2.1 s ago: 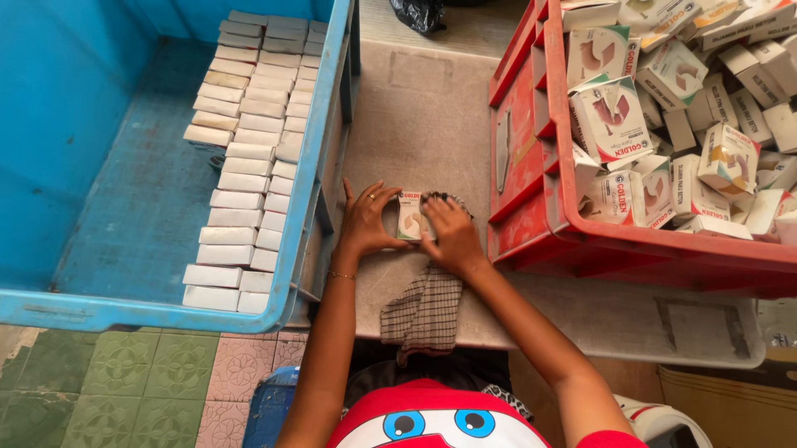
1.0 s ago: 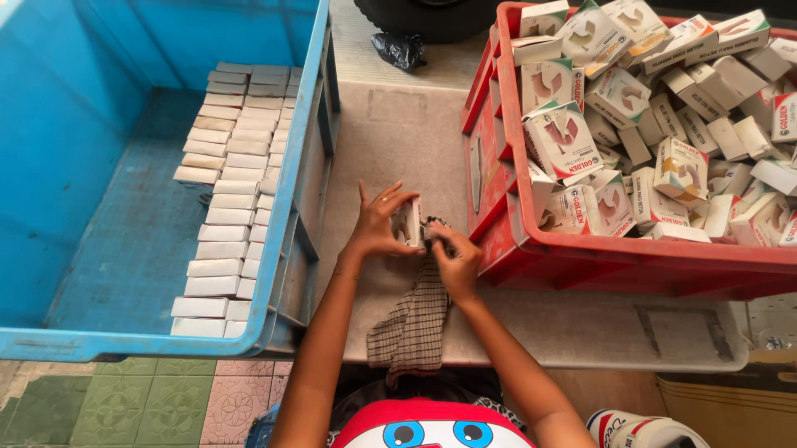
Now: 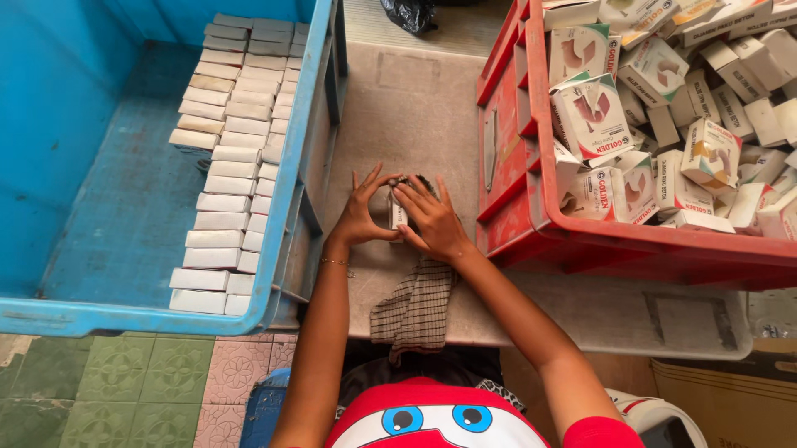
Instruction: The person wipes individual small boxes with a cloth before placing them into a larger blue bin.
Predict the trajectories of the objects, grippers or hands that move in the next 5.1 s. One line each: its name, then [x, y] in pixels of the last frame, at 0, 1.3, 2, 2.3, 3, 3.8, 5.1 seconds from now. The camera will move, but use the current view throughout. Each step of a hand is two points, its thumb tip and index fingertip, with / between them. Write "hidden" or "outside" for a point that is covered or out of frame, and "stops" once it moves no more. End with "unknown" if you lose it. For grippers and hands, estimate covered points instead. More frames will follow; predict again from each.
left hand: [403, 239]/[400, 177] [408, 242]/[408, 178] [404, 241]/[404, 179] [407, 243]/[407, 177] [406, 241]/[405, 177] [407, 244]/[407, 179] [393, 254]/[398, 194]
right hand: [397, 225]/[393, 191] [415, 223]/[408, 192] [405, 222]/[398, 190] [411, 222]/[407, 190] [397, 232]/[396, 199] [427, 218]/[409, 197] [400, 237]/[395, 207]

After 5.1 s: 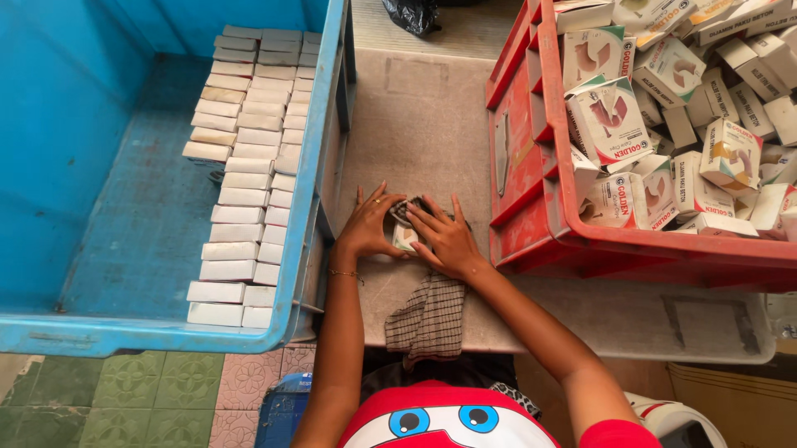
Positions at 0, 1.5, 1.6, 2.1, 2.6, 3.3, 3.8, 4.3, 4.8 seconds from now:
small white Golden box: [410, 229] [417, 219] [417, 217] [415, 219] [417, 215] [419, 220] [420, 216] [418, 214] [426, 201]
left hand: [404, 261]/[407, 200] [409, 253]/[405, 194] [408, 252]/[404, 195] [412, 252]/[402, 195] [410, 250]/[405, 193] [411, 251]/[408, 194] [412, 249]/[408, 192] [415, 257]/[413, 187] [434, 241]/[426, 171]
right hand: [410, 244]/[405, 214] [423, 242]/[423, 214] [399, 269]/[405, 236] [409, 221]/[414, 199] [413, 258]/[413, 230] [431, 228]/[431, 208] [414, 240]/[420, 214] [428, 242]/[421, 235] [453, 220]/[441, 204]

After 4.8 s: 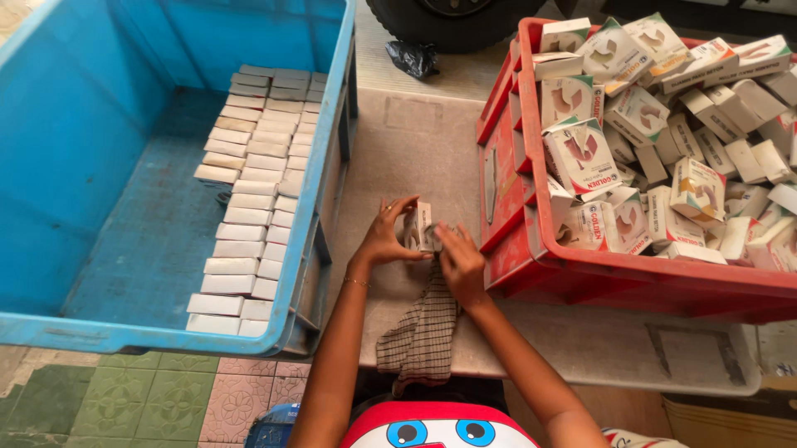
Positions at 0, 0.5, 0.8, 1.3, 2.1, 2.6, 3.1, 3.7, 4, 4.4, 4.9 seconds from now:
small white Golden box: [420, 227] [407, 238] [403, 236] [407, 239] [409, 235] [403, 237] [408, 241] stops
left hand: [427, 265]/[420, 199] [409, 271]/[407, 212] [405, 270]/[405, 213] [409, 271]/[405, 214] [407, 269]/[409, 213] [399, 276]/[393, 205] [398, 275]/[398, 218] [399, 274]/[399, 217] [400, 275]/[399, 218] stops
right hand: [445, 245]/[433, 229] [422, 253]/[403, 238] [429, 262]/[403, 250] [420, 255]/[399, 238] [423, 278]/[397, 258] [403, 276]/[394, 248] [397, 272]/[396, 244] [398, 293]/[396, 259] [412, 286]/[409, 258] [406, 249]/[406, 225] [402, 287]/[409, 250]

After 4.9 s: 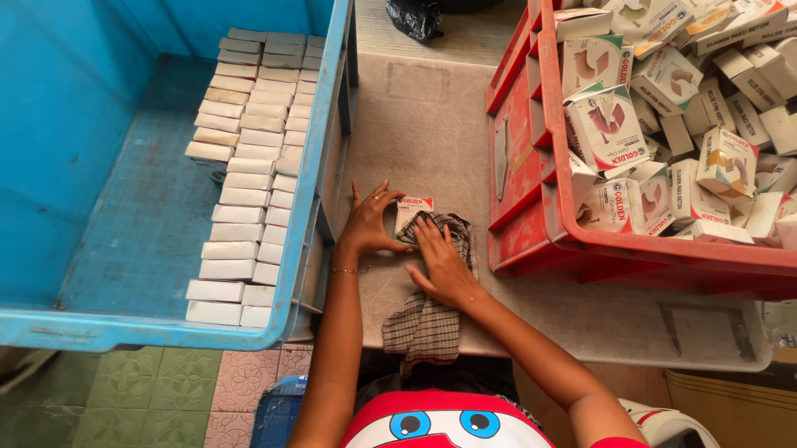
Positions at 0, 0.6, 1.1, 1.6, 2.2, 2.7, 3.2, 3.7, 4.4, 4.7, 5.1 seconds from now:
small white Golden box: [413, 219] [415, 221] [414, 220] [411, 220] [414, 213] [414, 214] [416, 219] [415, 218] [248, 165] [70, 85] [133, 161]
left hand: [409, 253]/[404, 196] [408, 253]/[405, 197] [412, 254]/[404, 197] [408, 252]/[402, 194] [408, 247]/[404, 193] [409, 247]/[405, 194] [411, 250]/[407, 194] [389, 199]/[395, 213] [307, 352]/[196, 201] outside outside/[83, 125]
right hand: [406, 268]/[413, 229] [407, 255]/[424, 211] [409, 247]/[425, 203] [407, 243]/[425, 202] [388, 250]/[405, 203] [393, 265]/[403, 217] [424, 206]/[449, 185] [416, 229]/[430, 205] [325, 233]/[323, 146] [97, 123]/[114, 56] [144, 125]/[154, 134]

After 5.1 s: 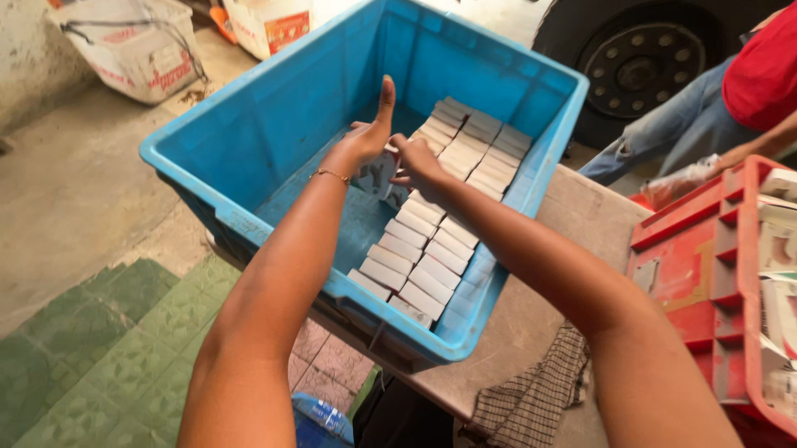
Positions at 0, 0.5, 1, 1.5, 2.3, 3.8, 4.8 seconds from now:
small white Golden box: [375, 164] [387, 190] [381, 197] [393, 186] [398, 179] [390, 187] [390, 187]
left hand: [386, 82]/[359, 127] [398, 113]/[384, 150] [407, 125]/[377, 148] [397, 117]/[354, 109] [395, 115]/[349, 102] [601, 155]/[614, 113] outside
right hand: [391, 142]/[389, 150] [391, 154]/[404, 171] [387, 184]/[376, 157] [369, 229]/[357, 216] [372, 217]/[340, 193] outside outside

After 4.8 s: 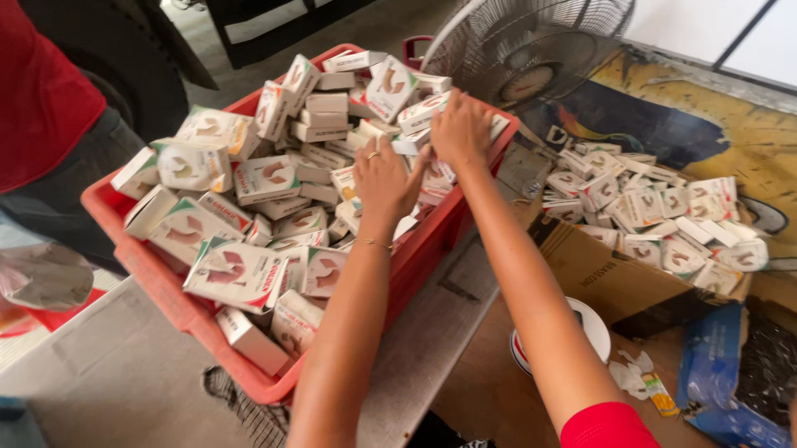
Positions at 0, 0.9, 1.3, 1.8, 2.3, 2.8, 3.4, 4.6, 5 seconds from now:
checkered cloth: [249, 408] [249, 408] [249, 408] [249, 408] [249, 408] outside outside outside outside
small white Golden box: [425, 113] [423, 109] [379, 132] outside outside outside outside outside outside
left hand: [431, 150]/[382, 140] [387, 69]/[386, 111] [322, 178]/[346, 160] outside/[97, 443] [215, 429]/[182, 423] outside outside/[184, 444] outside/[200, 440] outside/[200, 439]
right hand: [435, 115]/[453, 92] [449, 115]/[443, 84] [433, 161]/[424, 111] outside outside [224, 385]/[208, 389] outside outside outside

